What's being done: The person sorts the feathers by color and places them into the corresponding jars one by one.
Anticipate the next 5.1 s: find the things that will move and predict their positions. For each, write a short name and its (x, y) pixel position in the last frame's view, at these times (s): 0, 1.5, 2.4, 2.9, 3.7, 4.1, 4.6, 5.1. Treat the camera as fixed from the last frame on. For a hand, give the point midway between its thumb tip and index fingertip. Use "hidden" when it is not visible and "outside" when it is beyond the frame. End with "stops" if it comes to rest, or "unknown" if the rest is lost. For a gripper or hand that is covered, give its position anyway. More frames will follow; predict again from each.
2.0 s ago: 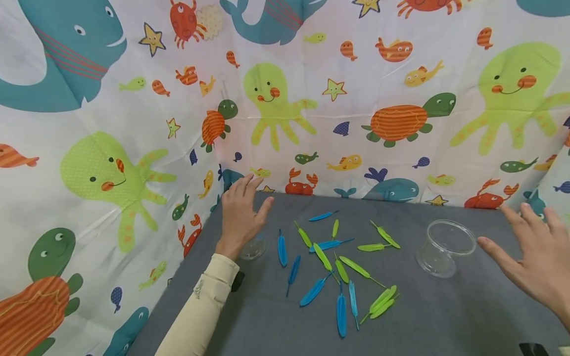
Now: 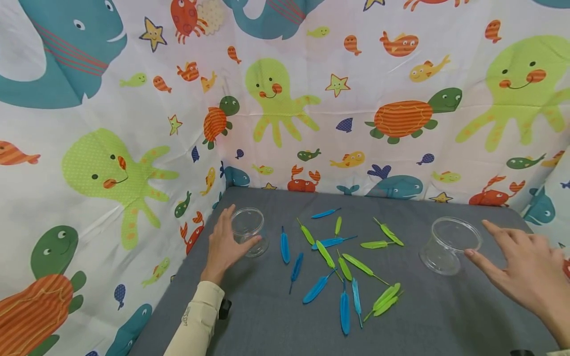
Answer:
green feather: (386, 297) (386, 297) (385, 296) (382, 298) (379, 301) (385, 305) (382, 290) (381, 261)
right hand: (473, 234) (402, 275) (387, 287) (386, 289) (386, 298) (393, 299) (393, 293) (384, 270)

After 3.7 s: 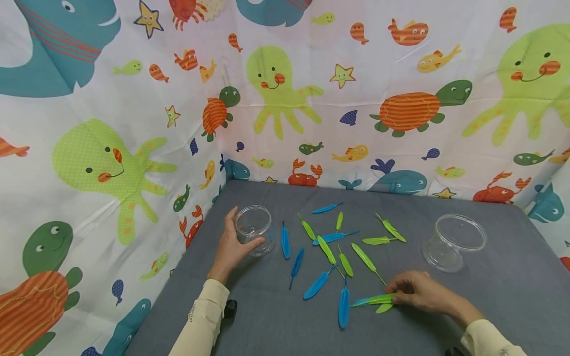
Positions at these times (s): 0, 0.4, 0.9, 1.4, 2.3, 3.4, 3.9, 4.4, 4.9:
green feather: (381, 299) (387, 304) (385, 288) (384, 259) (347, 228) (308, 206) (291, 205) (277, 205) (264, 211)
right hand: (388, 295) (396, 297) (396, 291) (387, 267) (348, 236) (310, 215) (293, 212) (281, 212) (268, 217)

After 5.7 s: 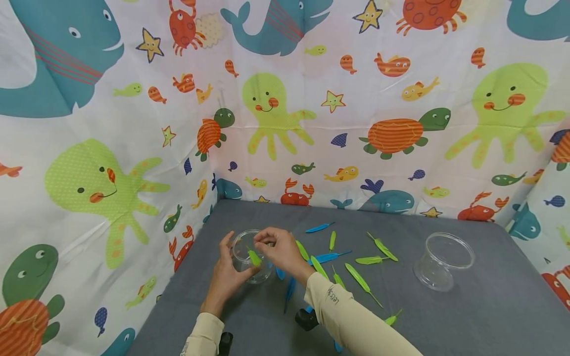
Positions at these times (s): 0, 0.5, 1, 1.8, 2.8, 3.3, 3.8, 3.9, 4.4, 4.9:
right hand: (257, 242) (271, 237) (304, 236) (365, 228) (383, 242) (385, 244) (383, 244) (383, 244) (383, 247) (384, 242)

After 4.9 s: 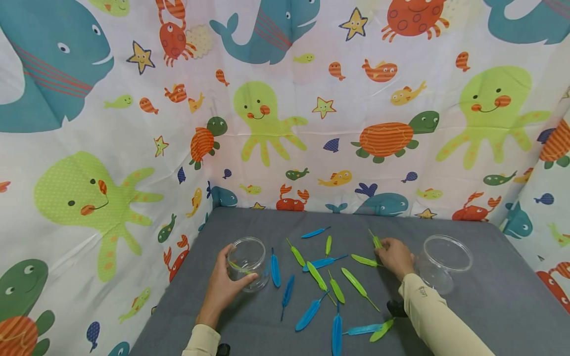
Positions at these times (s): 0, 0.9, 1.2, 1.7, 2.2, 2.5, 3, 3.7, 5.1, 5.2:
small clear jar: (248, 264) (248, 264) (248, 264) (248, 265) (252, 268) (254, 273) stops
green feather: (377, 243) (352, 229) (341, 227) (321, 225) (299, 228) (287, 231) (274, 238) (266, 264) stops
left hand: (246, 258) (246, 258) (246, 258) (246, 258) (249, 262) (252, 264) stops
right hand: (379, 245) (351, 228) (339, 226) (320, 225) (297, 229) (285, 232) (272, 240) (265, 246) (330, 237) (334, 237)

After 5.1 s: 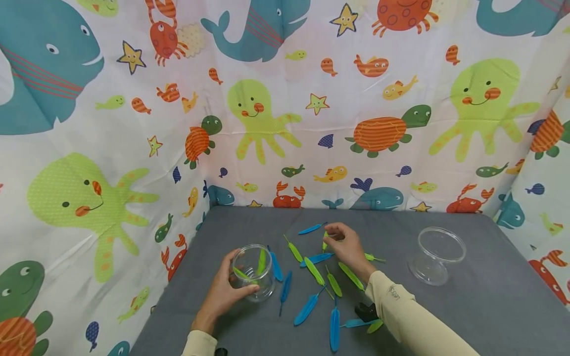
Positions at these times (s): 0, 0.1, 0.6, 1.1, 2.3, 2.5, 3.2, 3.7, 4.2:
green feather: (369, 257) (369, 257) (369, 257) (369, 257) (370, 257) (371, 252) (367, 251) (362, 245) (342, 241)
right hand: (325, 233) (330, 233) (354, 236) (366, 238) (369, 246) (368, 250) (366, 251) (361, 244) (340, 235)

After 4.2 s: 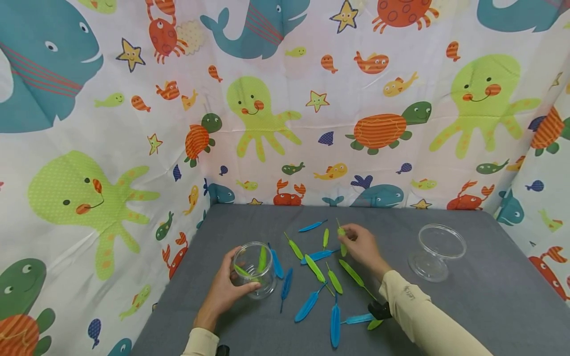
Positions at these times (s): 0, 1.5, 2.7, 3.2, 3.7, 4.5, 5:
green feather: (342, 238) (276, 239) (261, 286) stops
right hand: (341, 233) (273, 233) (262, 240) (286, 234) (316, 235) (344, 257) (354, 269)

